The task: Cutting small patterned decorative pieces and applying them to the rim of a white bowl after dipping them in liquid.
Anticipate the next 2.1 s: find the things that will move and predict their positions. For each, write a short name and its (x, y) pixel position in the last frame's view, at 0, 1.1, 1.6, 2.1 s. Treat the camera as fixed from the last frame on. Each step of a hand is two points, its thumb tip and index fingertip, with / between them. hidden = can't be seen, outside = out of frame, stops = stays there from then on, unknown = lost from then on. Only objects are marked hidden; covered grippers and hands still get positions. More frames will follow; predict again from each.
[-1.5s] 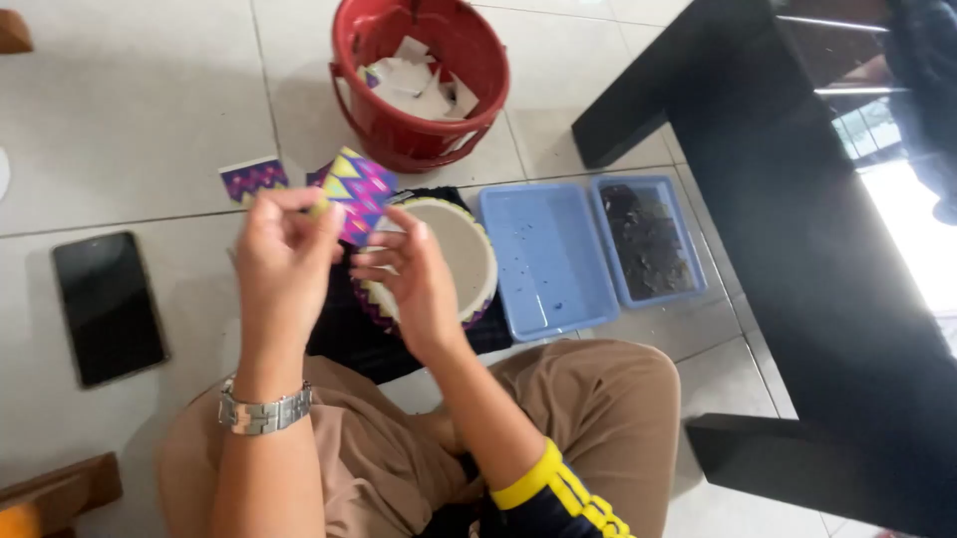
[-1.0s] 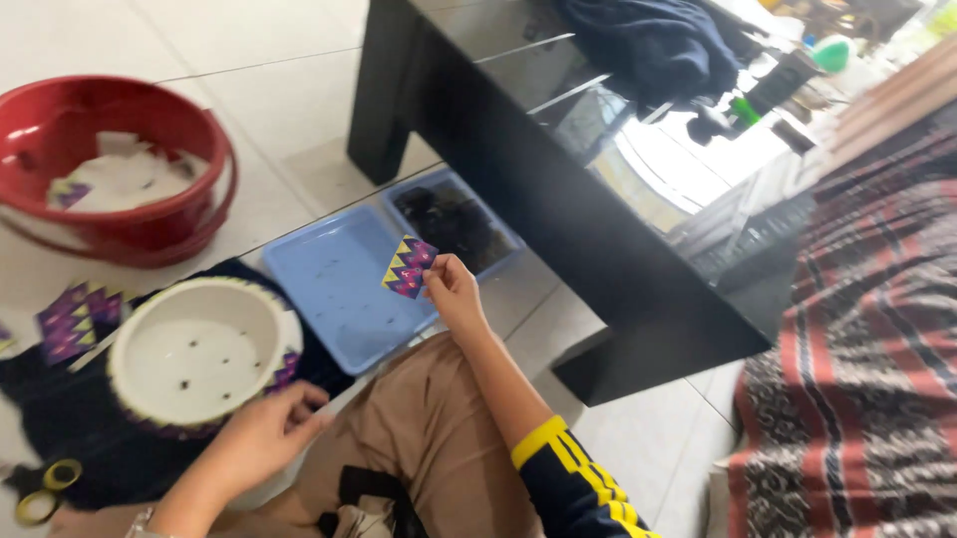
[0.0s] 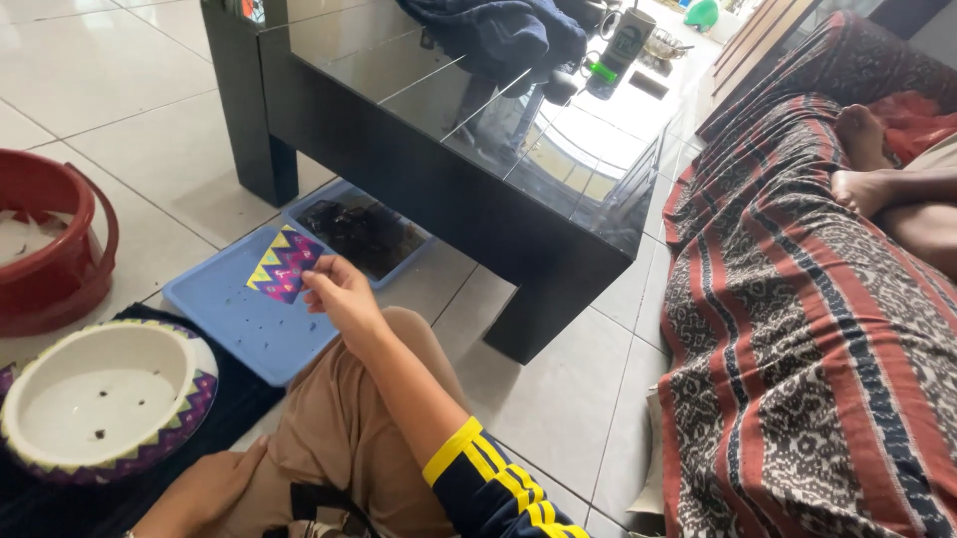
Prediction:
left hand: (267, 440)/(257, 477) (259, 450)/(252, 497) (258, 455)/(246, 489) (281, 445)/(283, 429)

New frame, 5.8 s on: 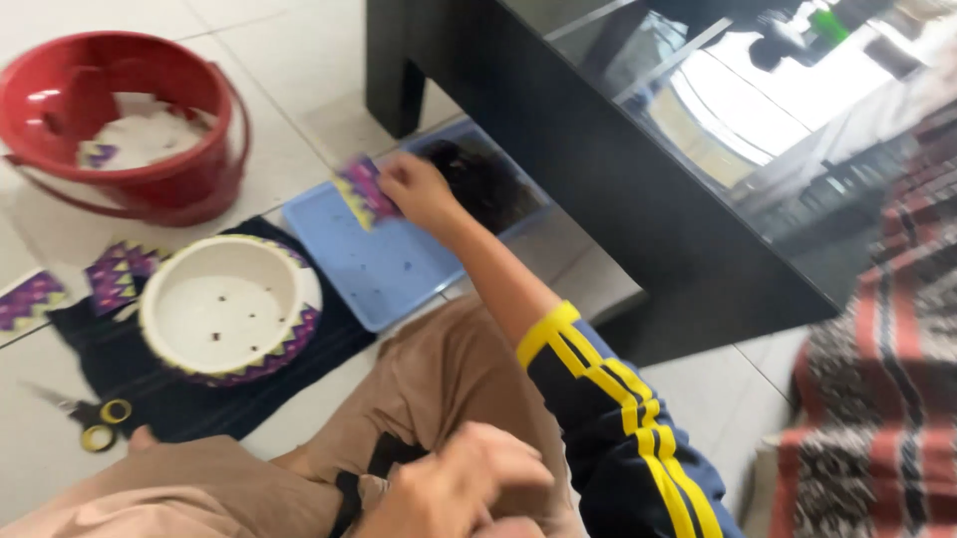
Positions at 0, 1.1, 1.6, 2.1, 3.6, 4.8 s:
small purple zigzag decal with white back: (366, 191) (368, 228) (363, 228) (359, 242) (372, 248) (376, 257)
left hand: (503, 494)/(499, 448) (394, 403)/(363, 409) (392, 402)/(359, 407) (387, 404)/(360, 410) (398, 407)/(373, 410) (393, 405)/(356, 410)
right hand: (383, 180)/(386, 174) (350, 241)/(363, 216) (375, 242)/(365, 223) (357, 258)/(359, 222) (372, 264)/(370, 232) (381, 245)/(383, 228)

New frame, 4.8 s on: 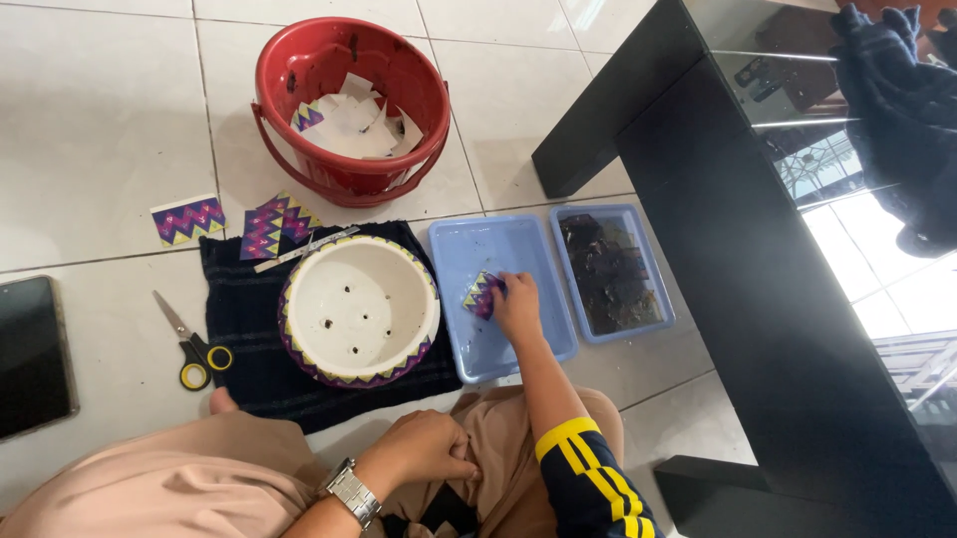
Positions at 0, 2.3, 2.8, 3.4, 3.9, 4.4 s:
right hand: (494, 288)/(501, 272) (499, 299)/(499, 288) (477, 306)/(485, 284) (479, 298)/(490, 276) stops

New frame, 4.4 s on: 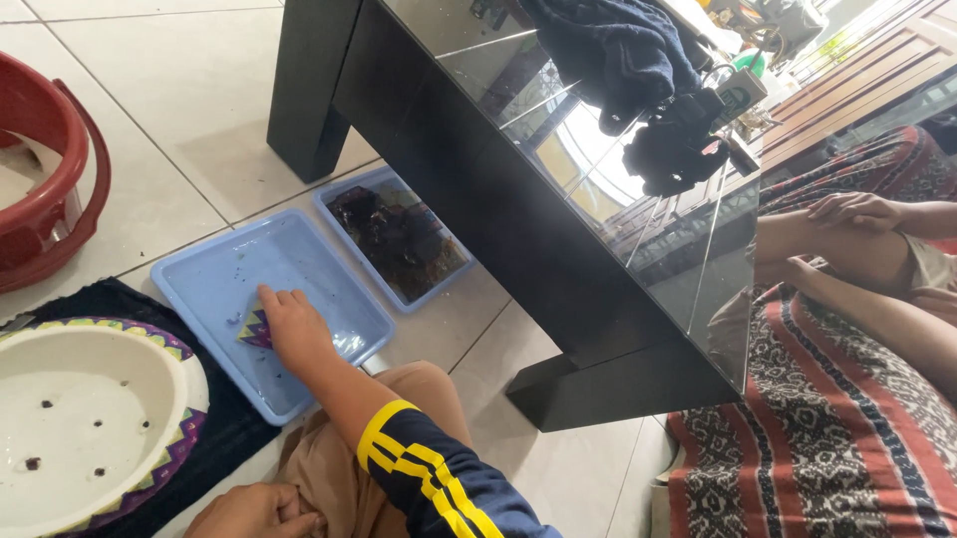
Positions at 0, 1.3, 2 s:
right hand: (261, 329)/(259, 292) (260, 324)/(266, 309) (266, 317)/(271, 309)

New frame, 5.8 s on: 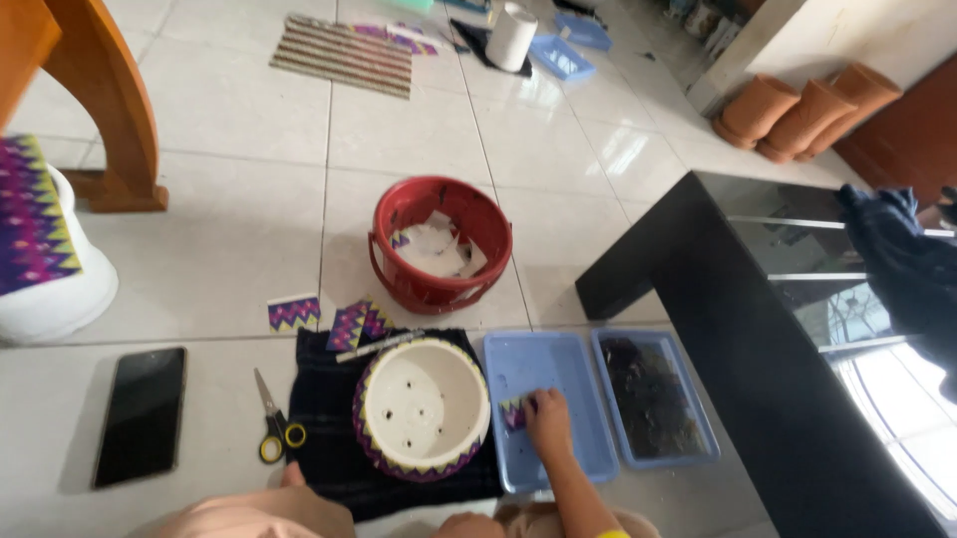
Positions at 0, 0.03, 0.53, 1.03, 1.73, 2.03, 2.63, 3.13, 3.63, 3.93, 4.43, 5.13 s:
small purple zigzag decal with white back: (517, 412) (518, 409) (517, 416) (513, 416) (512, 385) (522, 387) stops
right hand: (528, 402)/(531, 400) (528, 401)/(532, 400) (556, 408)/(552, 406) (529, 418)/(537, 416) (536, 407)/(531, 399) (535, 405)/(531, 404) (537, 400)/(533, 404) (542, 401)/(536, 406) (548, 405)/(536, 407) (550, 407)/(535, 409) (546, 409)/(534, 413) (542, 408)/(534, 408)

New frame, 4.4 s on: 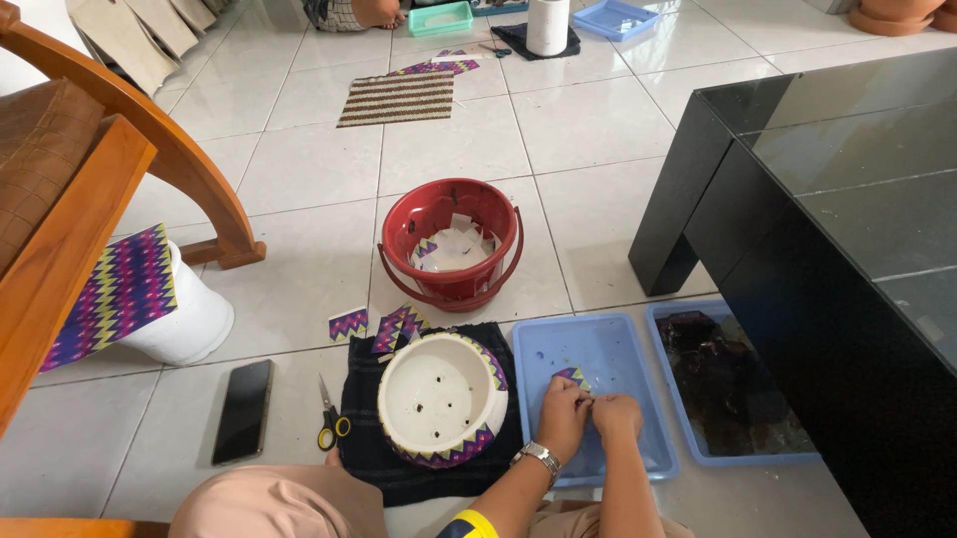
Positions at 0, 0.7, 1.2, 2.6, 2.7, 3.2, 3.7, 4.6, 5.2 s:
small purple zigzag decal with white back: (573, 383) (567, 382) (569, 383) (591, 352) (584, 334) (590, 257) (614, 197) (674, 145) (616, 128)
left hand: (583, 401)/(588, 404) (582, 399)/(588, 402) (582, 396)/(579, 401) (578, 354)/(580, 355) (575, 339)/(578, 339) (574, 277)/(577, 261) (584, 229)/(584, 217) (628, 184)/(621, 168) (587, 167)/(580, 153)
right hand: (606, 401)/(596, 406) (598, 400)/(591, 401) (591, 403)/(587, 403) (617, 367)/(613, 365) (614, 365)/(611, 362) (622, 347)/(613, 342) (625, 352)/(624, 353) stops

